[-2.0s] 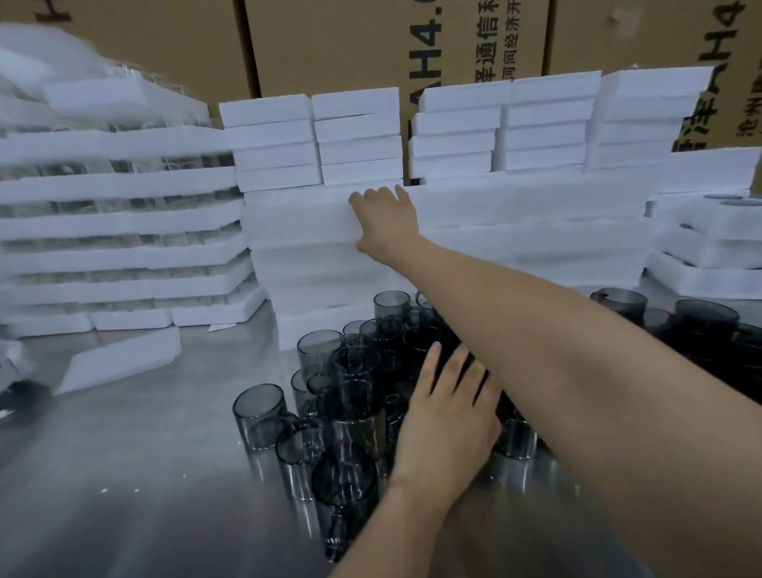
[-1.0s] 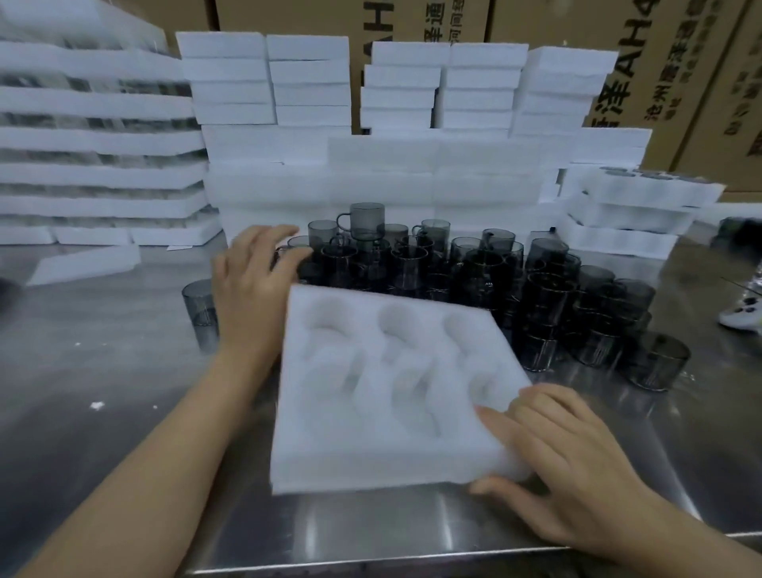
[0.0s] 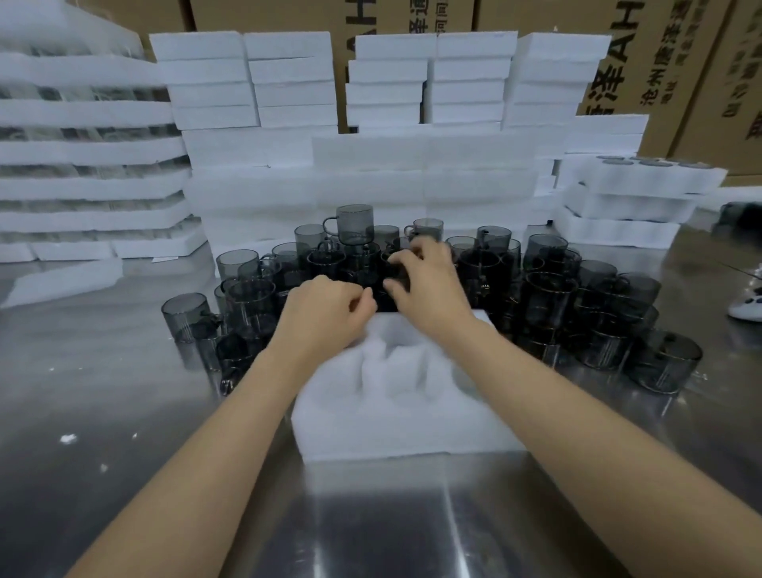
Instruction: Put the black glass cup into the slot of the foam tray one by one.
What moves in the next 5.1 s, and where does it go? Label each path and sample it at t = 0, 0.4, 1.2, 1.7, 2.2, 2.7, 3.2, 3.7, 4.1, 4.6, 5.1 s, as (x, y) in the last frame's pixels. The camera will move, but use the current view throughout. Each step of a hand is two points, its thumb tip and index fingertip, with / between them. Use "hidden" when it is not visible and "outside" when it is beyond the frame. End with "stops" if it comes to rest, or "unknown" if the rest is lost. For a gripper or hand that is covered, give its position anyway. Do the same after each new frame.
black glass cup: (400, 272) (398, 243) (359, 275) (341, 290) (339, 323) (337, 338) (345, 333) stops
black glass cup: (493, 241) (493, 241) (493, 241) (493, 241) (493, 241) (493, 241) (488, 242) (427, 256) (401, 311) (402, 326) (402, 331)
left hand: (366, 290)/(346, 321) (379, 297)/(358, 247) (335, 252)/(358, 250) (328, 268)/(345, 241) (350, 276)/(366, 274) (348, 313)/(352, 322) (342, 309)/(334, 331) (340, 291)/(338, 311) (346, 305)/(383, 268) (357, 312)/(394, 305) (356, 316)/(384, 321)
right hand: (387, 276)/(392, 251) (408, 247)/(421, 251) (372, 296)/(371, 263) (371, 301)/(363, 267) (350, 326)/(366, 321) (355, 335)/(344, 338) (473, 245)/(469, 261) (448, 234)/(437, 219) (387, 300)/(380, 287) (387, 323)/(379, 321) (402, 299)/(397, 302)

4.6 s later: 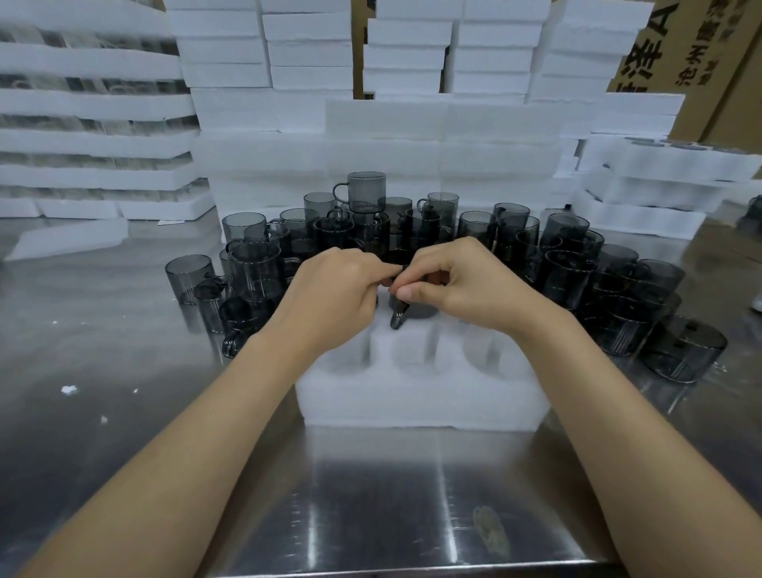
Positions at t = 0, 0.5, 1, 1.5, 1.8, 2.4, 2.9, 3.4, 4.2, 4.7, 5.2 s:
black glass cup: (564, 275) (564, 275) (555, 265) (491, 250) (477, 272) (476, 299) (474, 300) (472, 306) hidden hidden (471, 303)
black glass cup: (254, 267) (254, 267) (254, 267) (254, 267) (254, 267) (254, 267) (254, 267) (257, 268) (363, 235) (375, 236) (371, 274)
left hand: (365, 281)/(404, 276) (364, 286)/(393, 293) (366, 286)/(393, 291) (365, 287)/(392, 291) (365, 287)/(393, 292) (369, 284)/(394, 288) (366, 271)/(386, 272) (291, 250)/(243, 235) (389, 260)/(381, 192) (387, 268)/(378, 187) (371, 235)/(378, 212)
right hand: (396, 294)/(388, 291) (414, 271)/(407, 273) (525, 273)/(539, 253) (500, 235)/(496, 215) (477, 253)/(482, 261) (466, 284)/(468, 278) (469, 307)/(456, 275) (459, 311)/(449, 292) (384, 270)/(386, 215) (418, 247)/(406, 213) (357, 301)/(373, 258)

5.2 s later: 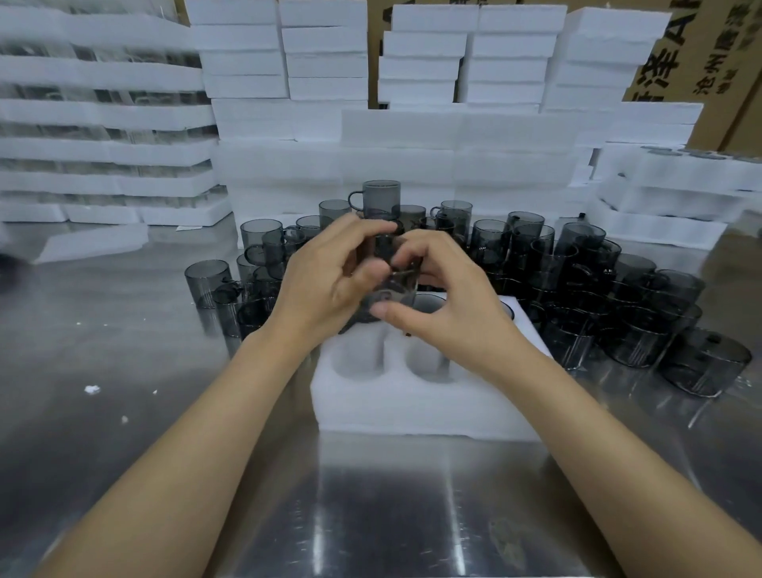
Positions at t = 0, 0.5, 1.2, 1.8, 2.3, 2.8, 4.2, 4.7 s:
black glass cup: (387, 281) (358, 344) (359, 355) (365, 361) stops
black glass cup: (269, 267) (269, 275) (268, 283) (277, 276) (380, 263) (416, 270) (442, 340) (440, 343)
left hand: (389, 243)/(394, 220) (305, 200)/(349, 207) (300, 282)/(269, 269) (311, 283)/(289, 236) (388, 284)/(410, 192) (349, 224)/(360, 186) (460, 331)/(436, 322) (462, 331)/(444, 333)
right hand: (372, 308)/(389, 266) (356, 354)/(357, 309) (357, 372)/(348, 339) (356, 343)/(348, 326) (384, 304)/(408, 208) (387, 300)/(403, 223) (451, 301)/(438, 306) (451, 307)/(434, 304)

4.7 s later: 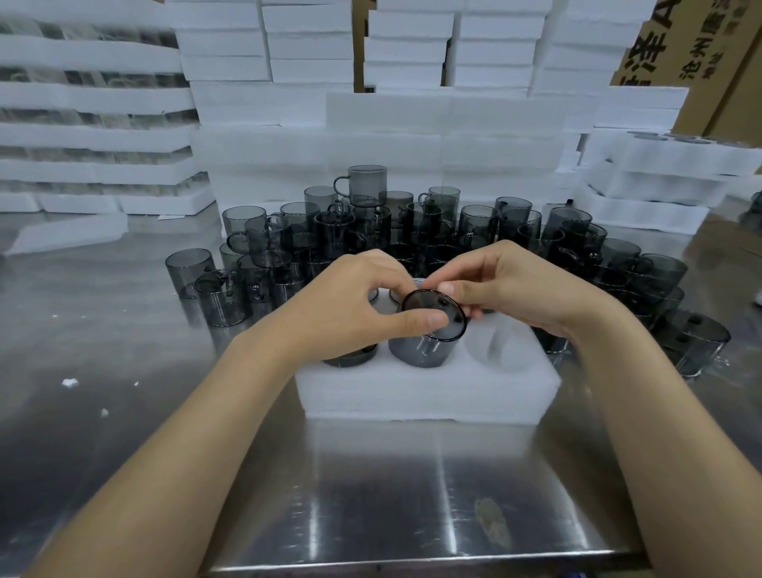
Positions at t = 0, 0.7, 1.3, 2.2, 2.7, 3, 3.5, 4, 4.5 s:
black glass cup: (426, 328) (424, 343) (423, 343) (428, 342) stops
black glass cup: (576, 248) (576, 248) (566, 243) (506, 231) (486, 299) (494, 316) (500, 340) (497, 346) (495, 345)
left hand: (448, 314)/(431, 318) (442, 344)/(408, 345) (451, 366)/(447, 342) (453, 357)/(435, 344) (455, 362)/(459, 246) (450, 353)/(487, 284) (444, 348)/(500, 333) (464, 349)/(496, 344) (344, 247)/(311, 288)
right hand: (437, 292)/(420, 289) (426, 317)/(431, 319) (563, 232)/(545, 213) (528, 203)/(524, 179) (509, 282)/(519, 285) (523, 286)/(513, 277) (504, 309)/(484, 300) (480, 337)/(491, 325) (474, 271)/(479, 278)

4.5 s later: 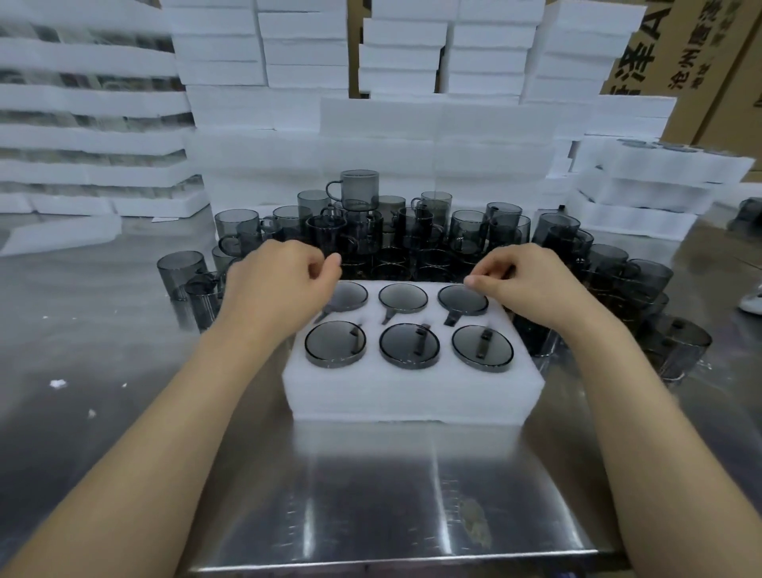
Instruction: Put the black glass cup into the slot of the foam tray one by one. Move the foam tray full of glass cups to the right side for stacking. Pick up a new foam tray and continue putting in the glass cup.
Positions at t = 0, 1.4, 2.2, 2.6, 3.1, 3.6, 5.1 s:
white foam tray: (412, 350) (432, 235) (714, 153) (687, 206) (665, 233) (626, 238) (596, 228)
black glass cup: (343, 297) (343, 194) (673, 102) (659, 166) (635, 199) (594, 209) (564, 206)
black glass cup: (402, 298) (409, 179) (729, 114) (701, 175) (674, 205) (630, 215) (597, 215)
black glass cup: (462, 300) (472, 166) outside (756, 191) (724, 216) (672, 225) (635, 226)
black glass cup: (336, 343) (352, 247) (632, 131) (618, 191) (601, 217) (570, 216) (545, 212)
black glass cup: (410, 344) (431, 227) (684, 147) (657, 204) (637, 225) (605, 225) (579, 222)
black glass cup: (482, 348) (504, 215) (755, 173) (708, 224) (687, 240) (651, 236) (621, 235)
left hand: (333, 251)/(300, 290) (340, 246)/(354, 246) (400, 270)/(419, 278) (401, 278)/(424, 293) (408, 281)/(429, 310) (412, 279)/(433, 316) (377, 275)/(380, 301)
right hand: (462, 275)/(468, 282) (543, 183)/(496, 223) outside/(747, 182) (726, 225)/(709, 241) (708, 243)/(739, 265) (669, 237)/(674, 260) (387, 279)/(385, 304)

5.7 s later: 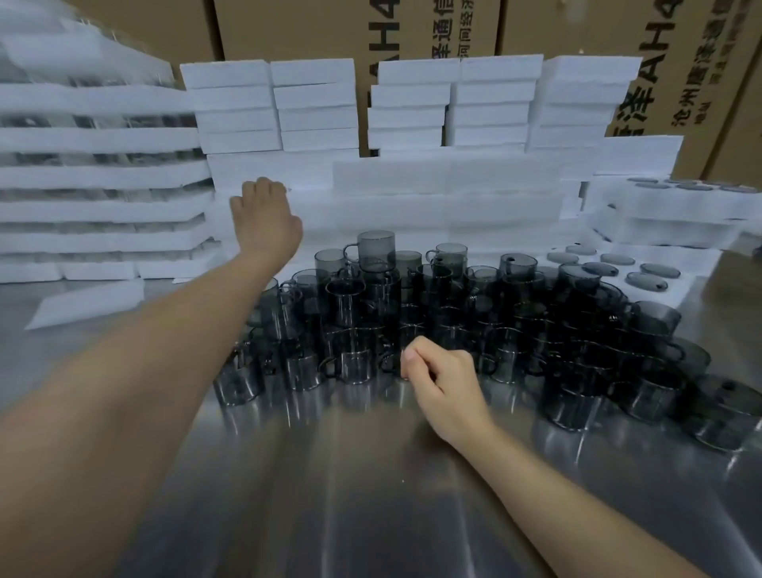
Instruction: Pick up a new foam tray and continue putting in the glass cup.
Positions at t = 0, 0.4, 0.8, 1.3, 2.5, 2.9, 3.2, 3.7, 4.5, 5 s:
white foam tray: (272, 212) (273, 213) (214, 144) (369, 507) (466, 497) stops
black glass cup: hidden hidden hidden hidden (480, 336) (430, 265) (371, 319) (380, 365) (377, 367) (375, 374)
left hand: (284, 212)/(276, 190) (281, 224)/(273, 202) (252, 178)/(235, 177) (470, 508)/(419, 478) (347, 382)/(380, 381) (353, 373)/(386, 343) (340, 332)/(360, 302) (342, 327)/(367, 319) (348, 319)/(365, 318) (339, 323)/(360, 314)
right hand: (409, 348)/(411, 377) (406, 346)/(403, 370) (419, 337)/(410, 362) (542, 277)/(518, 288) (459, 331)/(470, 350) (468, 233)/(444, 251) (396, 308)/(384, 321) (364, 357)/(379, 369) (383, 358)/(370, 355) (376, 377)/(387, 376)

